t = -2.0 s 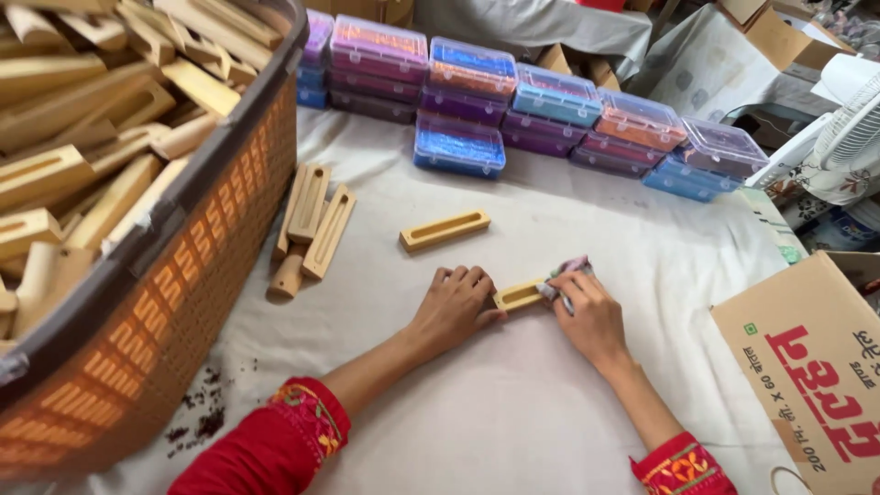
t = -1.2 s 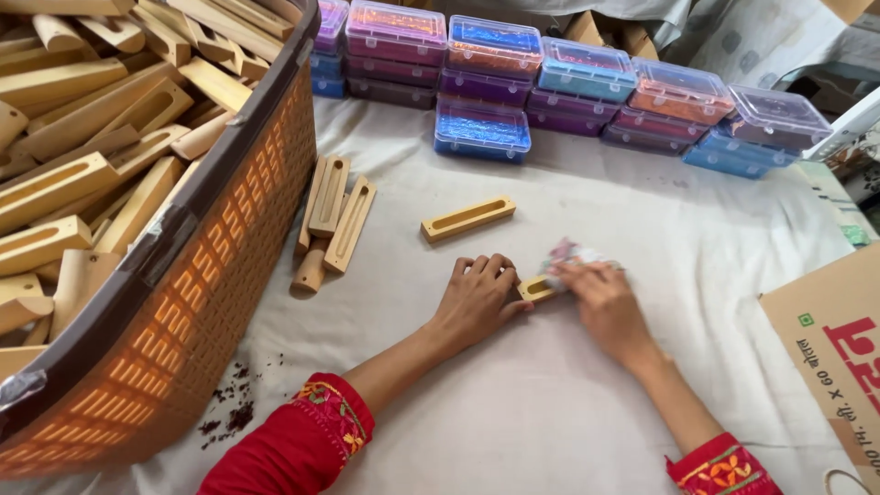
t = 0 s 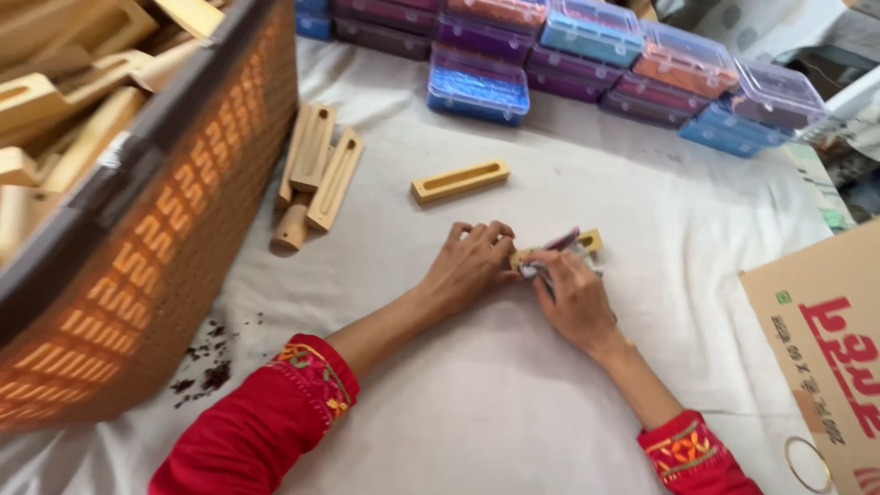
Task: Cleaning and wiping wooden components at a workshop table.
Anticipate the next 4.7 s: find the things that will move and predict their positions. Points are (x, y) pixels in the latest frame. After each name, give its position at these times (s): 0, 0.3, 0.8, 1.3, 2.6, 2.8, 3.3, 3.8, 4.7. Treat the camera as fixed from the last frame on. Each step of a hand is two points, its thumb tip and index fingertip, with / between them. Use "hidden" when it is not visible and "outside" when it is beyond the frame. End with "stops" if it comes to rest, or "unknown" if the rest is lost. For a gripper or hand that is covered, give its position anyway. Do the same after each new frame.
patterned wiping cloth: (557, 254) (597, 233) (590, 226) (576, 229) (612, 236) (570, 256) (566, 255) (550, 249) (598, 229)
left hand: (520, 276)/(506, 251) (521, 272)/(499, 250) (519, 267)/(501, 246) (511, 264)/(506, 240) (519, 276)/(512, 252) (518, 275)/(512, 242) (518, 271)/(505, 251) (520, 266)/(506, 249) (514, 257)/(510, 233)
right hand: (542, 272)/(541, 252) (590, 245)/(592, 232) (579, 256)/(565, 237) (572, 251)/(566, 237) (593, 256)/(585, 242) (549, 279)/(537, 261) (546, 281)/(529, 251) (564, 268)/(540, 244) (608, 248)/(592, 225)

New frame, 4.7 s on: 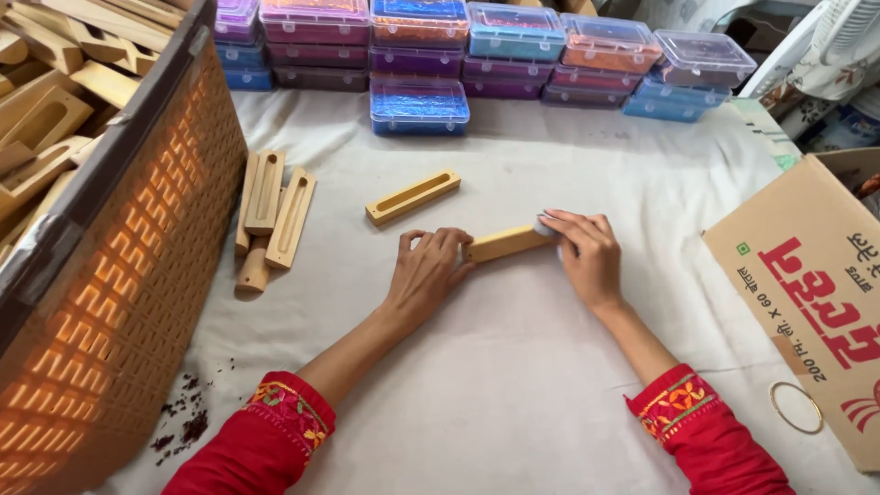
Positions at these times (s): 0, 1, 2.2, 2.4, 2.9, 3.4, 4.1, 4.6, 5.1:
patterned wiping cloth: (546, 224) (541, 223) (494, 259) (528, 237) (522, 242) (500, 253) (523, 238) (519, 229) (515, 237)
left hand: (471, 264)/(463, 242) (473, 269)/(468, 238) (482, 281)/(471, 267) (483, 281)/(474, 253) (477, 278)/(471, 252) (478, 277)/(472, 250) (479, 275)/(472, 243) (471, 268)/(464, 243) (472, 270)/(465, 247)
right hand: (558, 240)/(539, 221) (546, 247)/(531, 228) (505, 266)/(493, 256) (536, 250)/(527, 238) (530, 255)/(523, 236) (517, 264)/(509, 246) (538, 254)/(517, 238) (534, 246)/(512, 230) (535, 254)/(514, 238)

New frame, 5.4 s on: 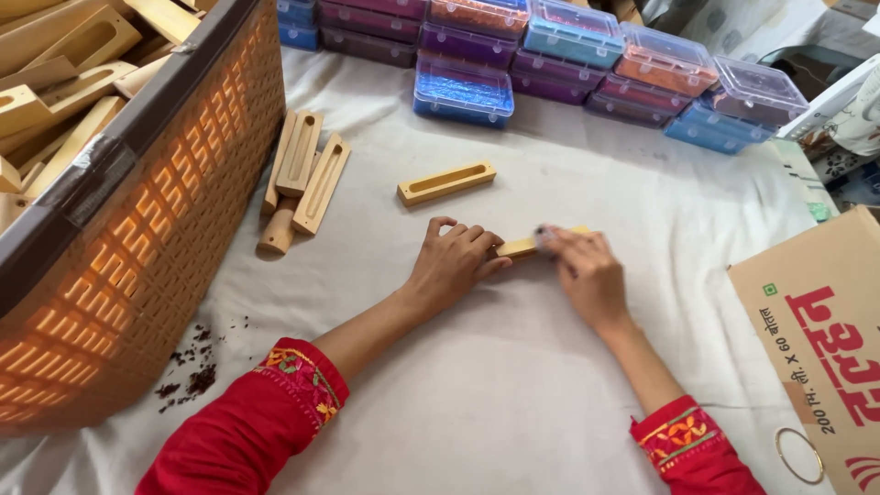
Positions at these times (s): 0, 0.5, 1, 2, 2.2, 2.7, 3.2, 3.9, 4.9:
patterned wiping cloth: (546, 241) (518, 250) (511, 254) (535, 246) (527, 252) (539, 245) (518, 264) (560, 241) (561, 244)
left hand: (507, 263)/(494, 247) (503, 271)/(490, 254) (502, 270)/(485, 251) (504, 274)/(485, 255) (506, 278)/(488, 258) (499, 269)/(511, 250) (513, 285)/(512, 258) (509, 279)/(508, 238) (503, 277)/(498, 253)
right hand: (562, 261)/(543, 240) (542, 269)/(528, 251) (536, 275)/(520, 257) (555, 268)/(534, 249) (546, 272)/(528, 251) (555, 262)/(539, 248) (533, 272)/(523, 258) (566, 259)/(555, 245) (579, 251)/(567, 246)

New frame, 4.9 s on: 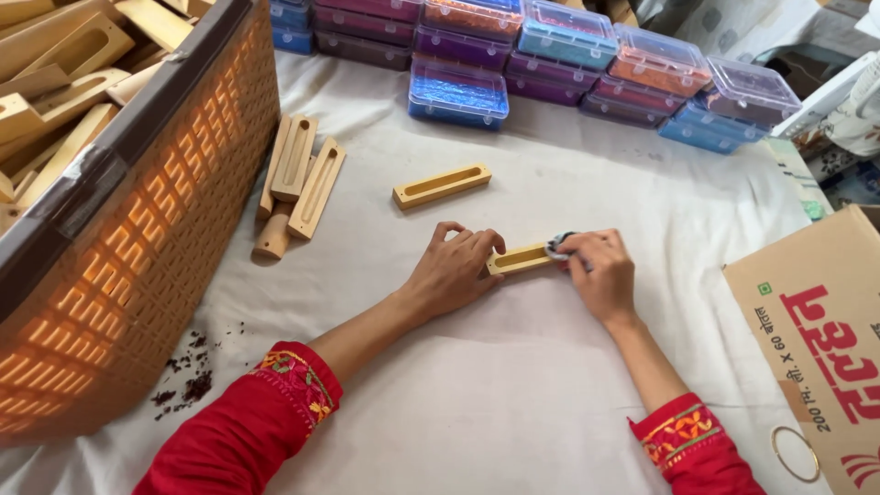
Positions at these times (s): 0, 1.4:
slotted wooden block: (441, 184) (518, 244)
patterned wiping cloth: (560, 246) (645, 247)
left hand: (501, 278)/(496, 253) (495, 241)/(493, 220)
right hand: (577, 253)/(565, 247) (545, 265)/(548, 231)

